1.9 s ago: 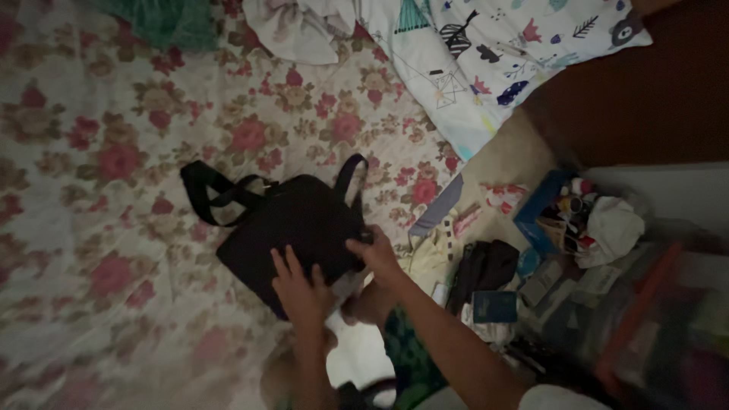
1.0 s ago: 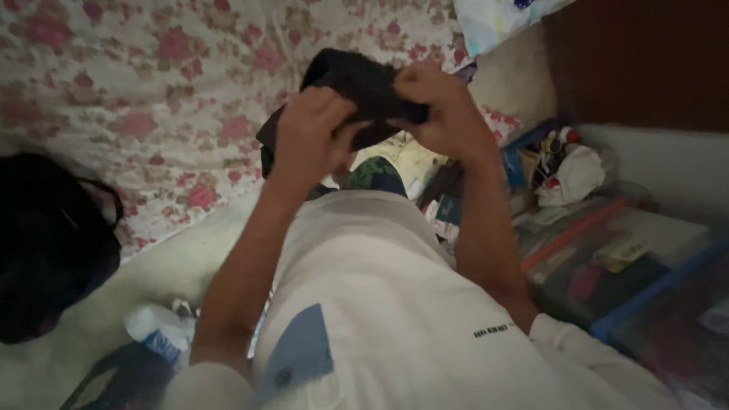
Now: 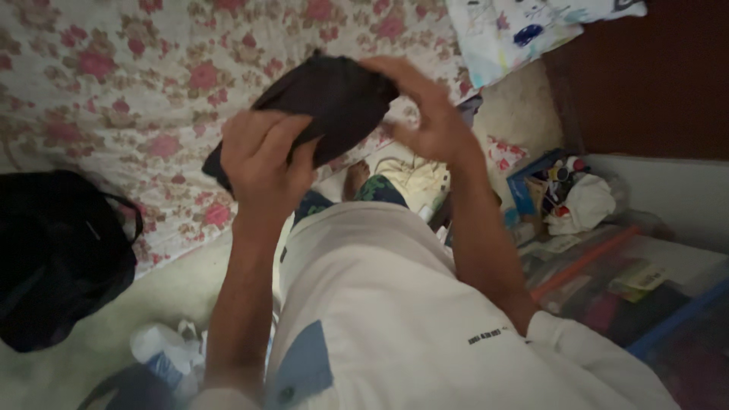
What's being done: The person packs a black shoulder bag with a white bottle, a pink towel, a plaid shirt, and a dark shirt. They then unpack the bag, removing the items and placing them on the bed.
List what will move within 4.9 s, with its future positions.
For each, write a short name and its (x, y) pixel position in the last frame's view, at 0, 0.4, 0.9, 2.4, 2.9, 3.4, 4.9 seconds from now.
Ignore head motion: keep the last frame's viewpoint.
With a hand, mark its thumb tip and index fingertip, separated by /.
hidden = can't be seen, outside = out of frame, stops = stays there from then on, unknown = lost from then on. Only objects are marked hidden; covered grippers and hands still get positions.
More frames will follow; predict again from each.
small black shoulder bag: (310, 114) (317, 133) (380, 115) (415, 73) outside outside outside
left hand: (312, 138)/(305, 125) (298, 137)/(293, 126) (350, 131)/(331, 88) (409, 93)/(404, 88) (514, 20)/(524, 1) outside outside
right hand: (378, 130)/(368, 64) (356, 149)/(371, 123) (415, 133)/(430, 125) (435, 96)/(443, 45) outside outside outside

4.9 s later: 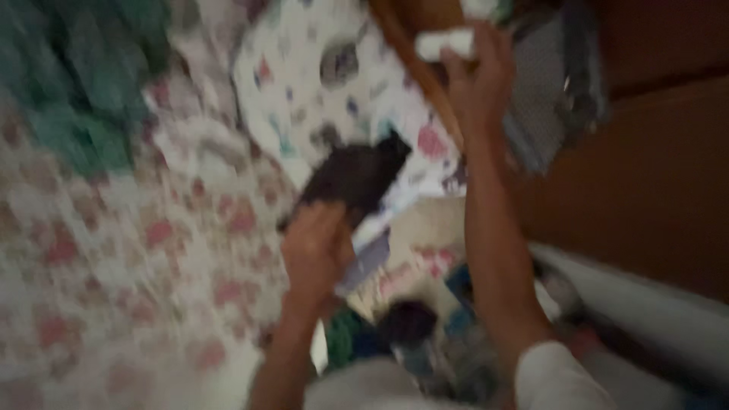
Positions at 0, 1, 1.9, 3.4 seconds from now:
small black shoulder bag: (345, 184) outside outside outside
white bottle: (445, 46) outside outside (98, 398)
left hand: (346, 217)/(345, 203) outside outside outside
right hand: (448, 49)/(465, 22) outside outside (107, 406)/(83, 398)

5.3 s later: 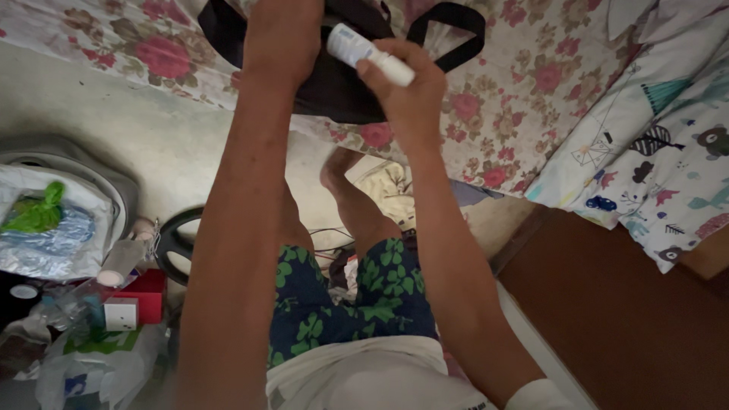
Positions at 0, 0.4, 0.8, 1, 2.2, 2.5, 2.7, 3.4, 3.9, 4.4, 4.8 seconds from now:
small black shoulder bag: (330, 71) (332, 68) (345, 70) (350, 70) (344, 62) (341, 62) (339, 59) (347, 62) (335, 64) (332, 53) (335, 46)
white bottle: (370, 56) (383, 47) (383, 54) (391, 50) (389, 42) (386, 41) (382, 37) (385, 35) (344, 34) (339, 19) hidden
left hand: (309, 16)/(314, 6) (315, 12)/(318, 10) (328, 19)/(329, 22) (334, 25)/(334, 29) (373, 32)/(369, 23) (369, 38)/(363, 27) (368, 21)/(372, 11) (355, 25)/(354, 14) (339, 29)/(337, 24) (320, 23)/(306, 20) (327, 23)/outside
right hand: (363, 62)/(377, 48) (375, 52)/(394, 34) (379, 58)/(392, 39) (382, 56)/(400, 34) (400, 56)/(398, 47) (385, 54)/(396, 15) (381, 48)/(391, 6) (385, 56)/(390, 37) (354, 50)/(354, 37) (353, 53)/(339, 25) (323, 25)/(320, 6)

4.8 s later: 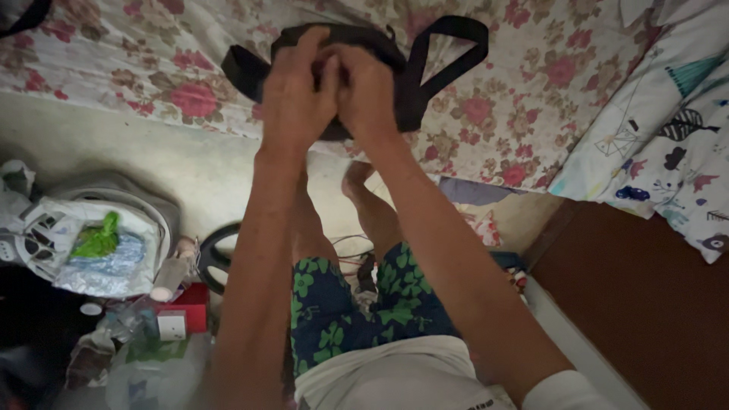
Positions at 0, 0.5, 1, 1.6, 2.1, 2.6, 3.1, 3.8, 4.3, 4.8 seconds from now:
small black shoulder bag: (339, 82) (340, 82) (353, 77) (328, 86) (205, 163) (25, 117) (19, 26) outside outside hidden
left hand: (331, 64)/(324, 31) (346, 135)/(340, 87) (350, 97)/(333, 73) (339, 141)/(338, 143) (168, 274)/(165, 287) outside outside outside outside outside
right hand: (328, 64)/(323, 48) (373, 53)/(379, 52) (436, 57)/(443, 51) (380, 134)/(374, 111) (241, 230)/(197, 229) (87, 111)/outside outside outside unknown

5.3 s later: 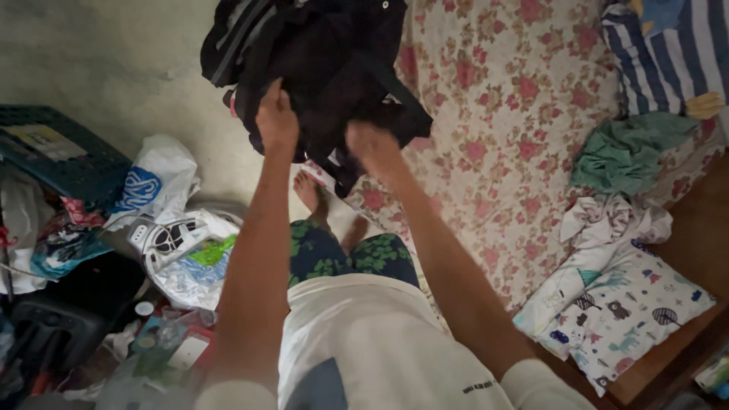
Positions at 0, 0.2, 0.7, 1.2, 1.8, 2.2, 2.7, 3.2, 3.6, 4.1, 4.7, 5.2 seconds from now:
left hand: (284, 91)/(279, 78) (289, 97)/(276, 78) (413, 231)/(416, 202) (363, 262)/(376, 237) (268, 213)/(283, 184) (287, 205)/(305, 168) (297, 167)/(322, 136) (281, 120)/(287, 48) (296, 132)/(295, 38) (297, 140)/(295, 43) (275, 124)/(301, 70) (298, 158)/(318, 97)
right hand: (350, 134)/(348, 134) (368, 204)/(367, 200) (385, 209)/(398, 174) (372, 205)/(410, 157) (307, 192)/(369, 158) (308, 156)/(361, 118) (314, 136)/(373, 108) (300, 113)/(381, 107) (309, 121)/(390, 114) (313, 133)/(388, 129) (314, 150)/(370, 130) (345, 169)/(411, 166)

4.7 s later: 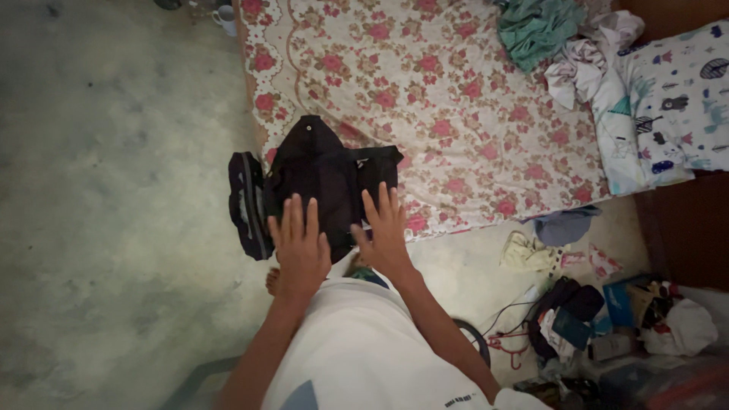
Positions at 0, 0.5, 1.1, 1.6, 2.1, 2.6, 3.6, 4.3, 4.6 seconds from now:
left hand: (324, 235)/(312, 201) (349, 239)/(329, 203) (284, 267)/(251, 257) (328, 244)/(309, 210) (379, 239)/(382, 202) (367, 237)/(355, 199) (370, 262)/(361, 240) (371, 259)/(365, 238) (342, 229)/(314, 187)
right hand: (352, 227)/(366, 189) (376, 219)/(404, 182) (313, 279)/(298, 228) (361, 230)/(385, 184) (405, 231)/(439, 203) (384, 223)/(407, 186) (349, 280)/(345, 272) (350, 277)/(346, 271) (346, 245)/(347, 211)

